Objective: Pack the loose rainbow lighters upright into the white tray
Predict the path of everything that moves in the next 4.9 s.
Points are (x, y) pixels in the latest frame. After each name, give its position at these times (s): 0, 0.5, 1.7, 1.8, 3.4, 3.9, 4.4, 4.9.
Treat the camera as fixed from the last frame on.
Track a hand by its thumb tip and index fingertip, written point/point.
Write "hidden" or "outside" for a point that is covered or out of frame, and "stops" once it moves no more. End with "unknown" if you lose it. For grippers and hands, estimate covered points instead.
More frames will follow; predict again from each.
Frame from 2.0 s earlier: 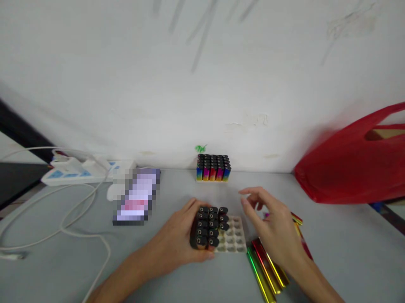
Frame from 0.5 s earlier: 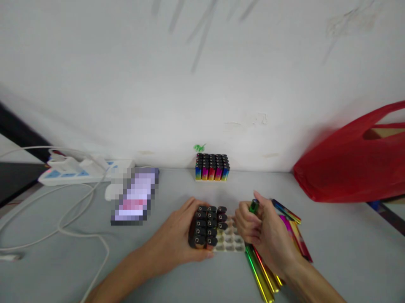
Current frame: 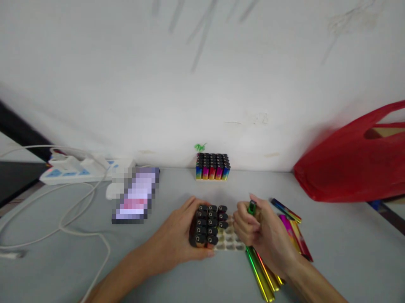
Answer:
white lighter tray: (221, 233) (220, 233) (219, 229) (219, 229) (218, 229) (219, 229) (217, 224) (217, 223)
green and gold lighter: (251, 210) (230, 225) (222, 228) (222, 228) (222, 228) (222, 228) hidden hidden
blue and gold lighter: (286, 210) (286, 210) (273, 200) (262, 196) (246, 214) (246, 210) (229, 231) (223, 230)
left hand: (212, 255)/(212, 216) (211, 254)/(213, 216) (211, 250)/(212, 215) (212, 250)/(212, 215) (212, 248)/(213, 216) (212, 247)/(213, 215) (212, 237)/(210, 214) (212, 238)/(209, 216)
right hand: (250, 192)/(255, 226) (224, 227)/(222, 225) (272, 197)/(279, 200) (261, 195)/(263, 196) (240, 200)/(247, 228) (244, 196)/(241, 216) (225, 239)/(222, 231) (224, 240)/(223, 229)

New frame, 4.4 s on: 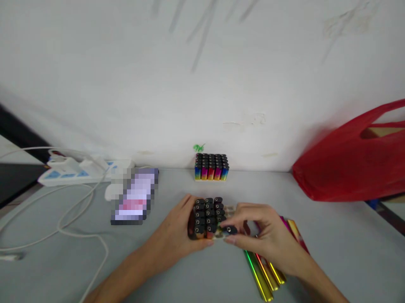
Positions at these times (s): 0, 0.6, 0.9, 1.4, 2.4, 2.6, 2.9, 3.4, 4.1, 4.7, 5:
red and gold lighter: (266, 271) (266, 271) (266, 271) (263, 250) (250, 210) (247, 203) (257, 200) (250, 211) (251, 206) (229, 206) (229, 206)
magenta and gold lighter: (261, 231) (261, 231) (261, 231) (259, 221) (235, 188) (231, 191) stops
green and gold lighter: (258, 275) (258, 275) (258, 275) (257, 250) (241, 214) (241, 216) (245, 214) stops
silver and gold lighter: hidden hidden hidden (269, 222) (241, 189) (238, 191) (237, 185) stops
left hand: (212, 237)/(209, 214) (211, 239)/(208, 216) (210, 240)/(207, 215) (211, 241)/(207, 217) (210, 241)/(206, 218) (210, 240)/(206, 218) (211, 241)/(205, 219) (212, 240)/(206, 218) (211, 242)/(205, 217) (212, 255)/(211, 211) (212, 258)/(212, 209)
right hand: (223, 239)/(221, 231) (223, 240)/(222, 230) (243, 200)/(243, 197) (253, 244)/(257, 212) (241, 200)/(242, 185) (243, 199)/(241, 189) (254, 182)/(244, 194) (246, 192)/(256, 224) (248, 191)/(248, 219) (229, 206)/(222, 204) (229, 207)/(221, 207)

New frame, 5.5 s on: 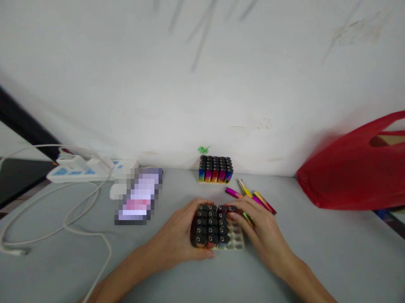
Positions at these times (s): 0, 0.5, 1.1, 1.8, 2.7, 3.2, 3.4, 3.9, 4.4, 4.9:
magenta and gold lighter: (234, 194) (233, 193) (239, 206) (252, 196) (257, 210) (252, 208) (243, 217) (231, 215) stops
green and gold lighter: (248, 219) (248, 219) (248, 219) (248, 219) (248, 219) (248, 219) (248, 219) (248, 219) (248, 219) (247, 234)
left hand: (213, 259)/(215, 209) (213, 258)/(215, 209) (213, 257)/(215, 210) (213, 256)/(215, 210) (213, 255)/(214, 207) (213, 256)/(213, 206) (212, 255)/(212, 205) (212, 251)/(211, 204) stops
right hand: (232, 213)/(223, 212) (238, 206)/(227, 197) (237, 208)/(229, 202) (251, 192)/(245, 197) (253, 195)/(262, 227) (251, 197)/(245, 215) (240, 210)/(232, 213) (235, 216)/(231, 211) (241, 217)/(246, 219) (238, 218)/(244, 222)

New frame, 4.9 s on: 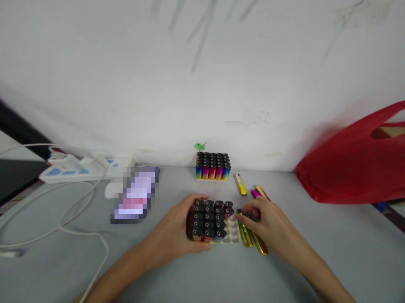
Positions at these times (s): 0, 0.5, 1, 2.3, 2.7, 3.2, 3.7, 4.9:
green and gold lighter: (244, 231) (243, 205) (255, 200) (249, 206) (232, 218) stops
silver and gold lighter: (259, 241) (259, 241) (259, 241) (259, 241) (259, 241) (259, 241) (246, 219) (254, 206)
right hand: (236, 215)/(243, 218) (251, 190)/(246, 194) (257, 186)/(250, 209) (247, 193)/(243, 213) (231, 220)/(226, 213) (244, 207)/(250, 216) (242, 218)/(249, 224) (251, 194)/(258, 221)

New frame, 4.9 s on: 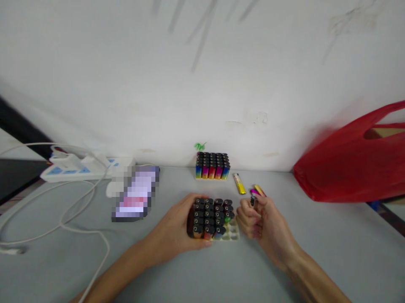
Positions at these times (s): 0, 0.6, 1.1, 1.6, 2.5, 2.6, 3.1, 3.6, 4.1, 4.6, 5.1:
silver and gold lighter: (252, 203) (252, 201) (237, 223) (232, 221) (230, 223) (230, 223) (230, 223) (230, 223) (230, 223) hidden hidden
red and gold lighter: (260, 191) (260, 191) (260, 191) (260, 191) (265, 198) (262, 194) (257, 190) (253, 193) (260, 194) (258, 202) (256, 202)
right hand: (250, 192)/(256, 218) (249, 191)/(253, 216) (235, 218)/(227, 214) (230, 225)/(233, 217) (252, 191)/(252, 190) (258, 190)/(260, 189) (257, 189)/(260, 194) (252, 186)/(251, 184) (258, 182)/(256, 203) (254, 193)/(264, 216) (251, 190)/(261, 215)

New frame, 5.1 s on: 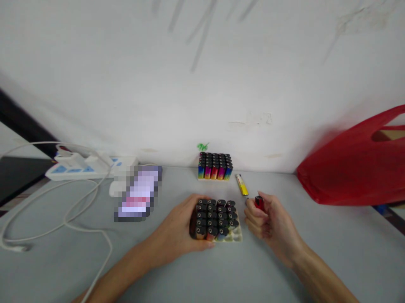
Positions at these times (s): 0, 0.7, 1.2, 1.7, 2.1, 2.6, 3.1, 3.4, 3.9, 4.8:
red and gold lighter: (259, 204) (252, 203) (241, 220) (235, 227) stops
silver and gold lighter: (242, 184) (242, 184) (242, 184) (242, 184) (242, 184) (241, 189) (240, 199) (248, 193) (258, 200) (277, 193)
left hand: (214, 245)/(214, 205) (214, 239)/(215, 204) (213, 239)/(212, 203) (213, 238)/(213, 203) (214, 239)/(213, 203) (213, 238)/(213, 203) (212, 237)/(212, 207) (212, 239)/(212, 204) stops
right hand: (254, 191)/(264, 217) (252, 191)/(248, 206) (240, 222)/(237, 217) (234, 232)/(231, 225) (248, 194)/(245, 195) (244, 197)/(238, 198) (240, 202)/(233, 196) (246, 193)/(240, 194) (255, 187)/(247, 205) (275, 180)/(277, 209)

